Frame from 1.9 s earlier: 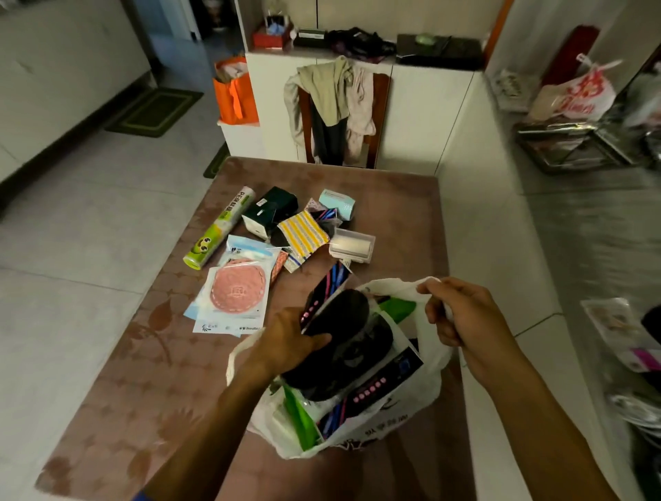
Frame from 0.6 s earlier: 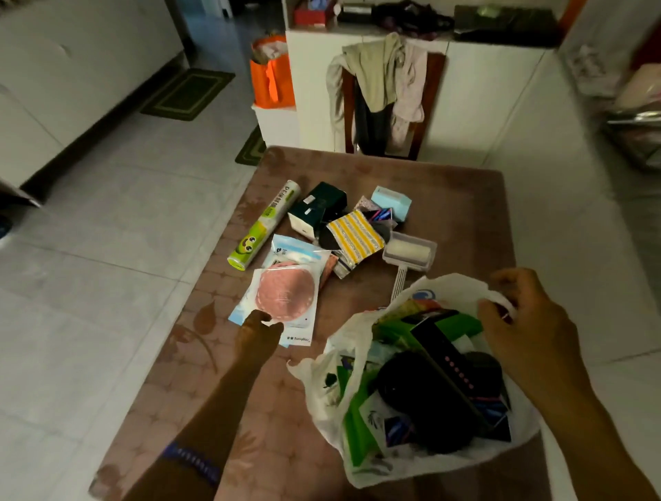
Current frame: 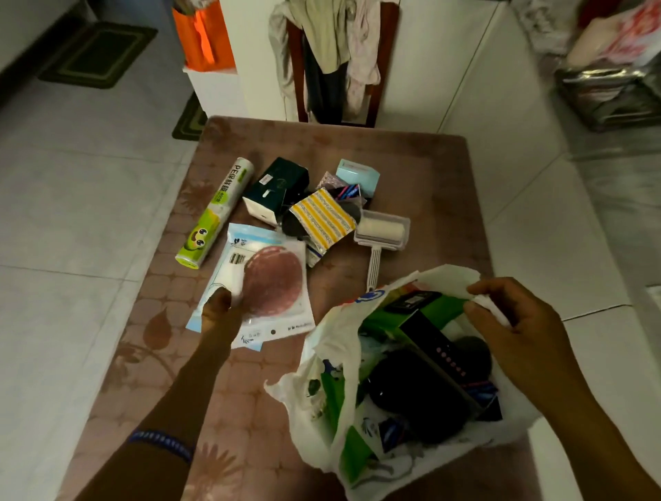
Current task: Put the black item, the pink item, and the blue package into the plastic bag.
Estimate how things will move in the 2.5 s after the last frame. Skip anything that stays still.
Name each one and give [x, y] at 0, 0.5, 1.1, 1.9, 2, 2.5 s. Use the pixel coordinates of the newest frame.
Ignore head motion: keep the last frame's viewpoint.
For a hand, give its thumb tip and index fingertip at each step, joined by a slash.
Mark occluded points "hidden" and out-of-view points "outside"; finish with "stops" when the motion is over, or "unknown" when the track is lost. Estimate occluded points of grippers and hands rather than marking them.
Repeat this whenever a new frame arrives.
white Dove plastic bag: [398, 384] [421, 422] [410, 399] [387, 382] [381, 381] [398, 381]
packaged round pink item: [271, 286] [449, 338] [425, 391] stops
blue and white package: [238, 263] [238, 263] [238, 263] [246, 280] [243, 279] [246, 260]
left hand: [246, 300]/[240, 308] [418, 330]/[432, 303] [313, 360]/[313, 365] [266, 318]/[242, 299] [266, 313]/[243, 309] [210, 296]/[219, 231]
right hand: [469, 304]/[468, 294] [581, 316]/[577, 303] [568, 312]/[562, 312] [459, 298]/[455, 295] [459, 298]/[456, 295] [469, 306]/[489, 272]

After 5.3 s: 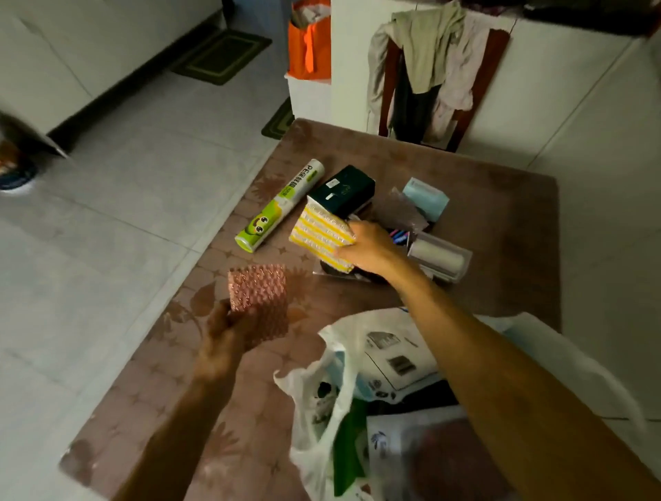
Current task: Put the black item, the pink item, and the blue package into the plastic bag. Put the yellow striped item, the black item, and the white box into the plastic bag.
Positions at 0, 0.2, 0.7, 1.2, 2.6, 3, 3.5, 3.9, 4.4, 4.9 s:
white Dove plastic bag: [413, 413] [413, 413] [413, 413] [437, 422] [431, 413] [438, 417] [416, 414] [415, 413] [428, 415] [433, 404]
pink scouring pad: [258, 302] [252, 280] [434, 340] [415, 310] stops
yellow striped scouring pad: [322, 236] [450, 235] outside [392, 382] [479, 436] [479, 436] [479, 436] [479, 436] [479, 436] hidden
packaged black eye mask: [377, 253] [377, 253] [377, 253] [377, 253] [419, 366] [430, 325] [460, 354] [425, 337] stops
white lint roller with clear case: [439, 258] [439, 258] [439, 258] [439, 258] [439, 258] [439, 258] [439, 258] [443, 257] [594, 339] [408, 374]
left hand: [247, 307]/[247, 282] [259, 333]/[265, 286] [429, 398]/[430, 356] [358, 315]/[356, 327] [339, 352]/[364, 346] [417, 363]/[427, 316] [444, 348]/[438, 314] [354, 310]/[357, 327] [361, 356]/[392, 343] [378, 375]/[398, 352]
right hand: [340, 248]/[341, 234] [456, 277]/[457, 250] [615, 411]/[636, 375] [400, 364]/[387, 333] [462, 354]/[447, 325] [472, 370]/[477, 297] [498, 265]/[491, 242] [445, 283]/[462, 253] [552, 416]/[619, 324] [394, 423]/[451, 356]

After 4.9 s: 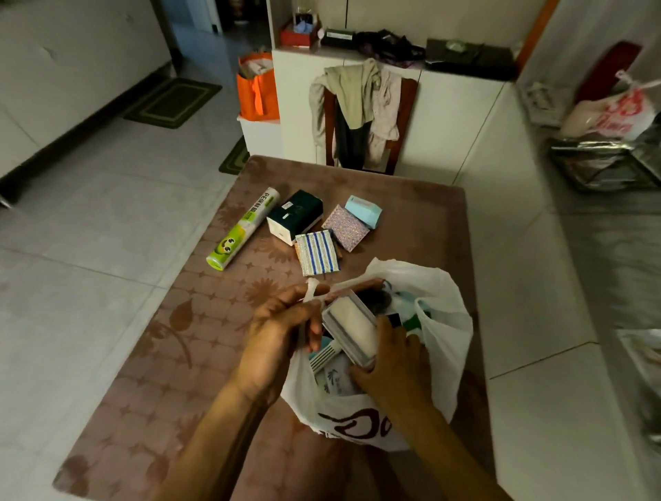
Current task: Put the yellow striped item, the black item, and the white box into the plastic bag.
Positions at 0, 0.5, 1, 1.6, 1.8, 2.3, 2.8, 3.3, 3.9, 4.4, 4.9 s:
white Dove plastic bag: [377, 356] [373, 355] [374, 355] [372, 369] stops
white lint roller with clear case: [351, 329] [394, 382] stops
blue striped and orange scouring pads: [316, 252] [316, 252] [316, 252] [316, 252] [319, 245] [316, 261] [298, 240] [340, 232] [328, 326] [347, 356] [314, 350]
purple scouring pad: [345, 227] [345, 227] [345, 227] [345, 227] [345, 227] [331, 231] [355, 213] [408, 289] [433, 261] [380, 290] [361, 365]
left hand: [317, 304]/[330, 293] [313, 298]/[325, 288] [312, 283]/[325, 303] [312, 248]/[305, 242] [319, 246]/[299, 244] [315, 260]/[302, 261] [299, 240]/[287, 234] [354, 261]/[343, 230] [325, 328]/[325, 308] [323, 350]/[325, 319] [309, 313]/[316, 322]
right hand: [344, 363]/[380, 312] [421, 360]/[428, 317] [457, 299]/[460, 324] [358, 210]/[362, 205] [351, 208]/[361, 202] [336, 240]/[347, 233] [357, 221]/[360, 217] [411, 308]/[403, 294] [449, 279]/[444, 267] [400, 289]/[386, 271] [367, 344]/[344, 335]

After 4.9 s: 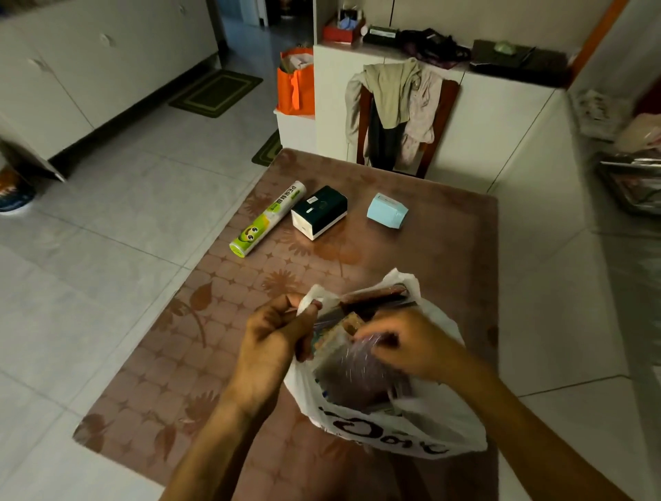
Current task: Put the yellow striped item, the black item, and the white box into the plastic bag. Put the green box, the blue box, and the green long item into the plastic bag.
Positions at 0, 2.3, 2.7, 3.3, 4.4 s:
white Dove plastic bag: [382, 372] [362, 331] [359, 335] [379, 316] [369, 297]
dark green tissue box: [319, 212] [350, 197] [428, 306] [436, 322] [436, 322]
small light blue box: [387, 211] [387, 211] [387, 211] [387, 211] [362, 192]
left hand: [318, 308]/[324, 318] [337, 209]/[340, 179] [407, 286]/[447, 269] [374, 240]/[384, 220] [278, 232]/[291, 232]
right hand: [375, 346]/[353, 335] [461, 268]/[458, 243] [474, 253]/[467, 235] [445, 205]/[456, 210] [369, 197]/[371, 190]

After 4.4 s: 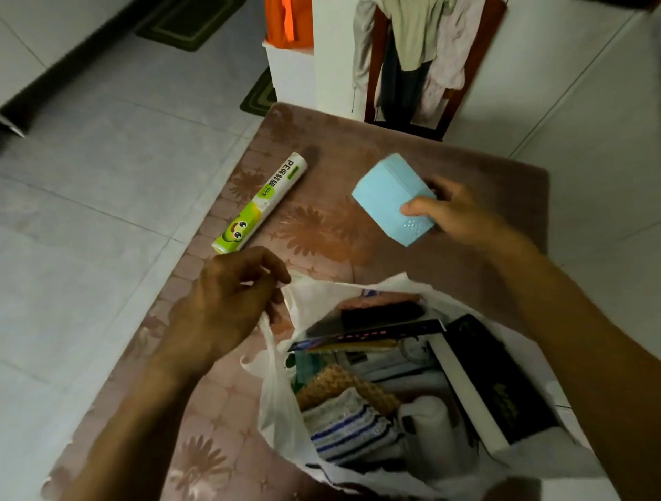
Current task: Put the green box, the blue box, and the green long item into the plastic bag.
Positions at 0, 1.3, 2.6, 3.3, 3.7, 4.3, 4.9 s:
white Dove plastic bag: [413, 393] [378, 390] [413, 471] [423, 453] [424, 445] [404, 331] [396, 316]
dark green tissue box: [491, 382] [479, 361] [559, 464] stops
small light blue box: [395, 199] [431, 390] stops
green and white cling film roll: [260, 204] [274, 204] [371, 332] [386, 358] [413, 255] stops
left hand: [270, 278]/[290, 284] [261, 250]/[236, 245] [293, 336]/[296, 362] [316, 332]/[342, 334] [336, 333]/[360, 331] [337, 172]/[359, 197] [346, 198]/[350, 198]
right hand: [409, 217]/[409, 199] [438, 341]/[438, 327] [425, 365]/[393, 323] [454, 329]/[426, 291] [610, 399]/[608, 423] [603, 276]/[577, 264] [565, 270]/[556, 264]

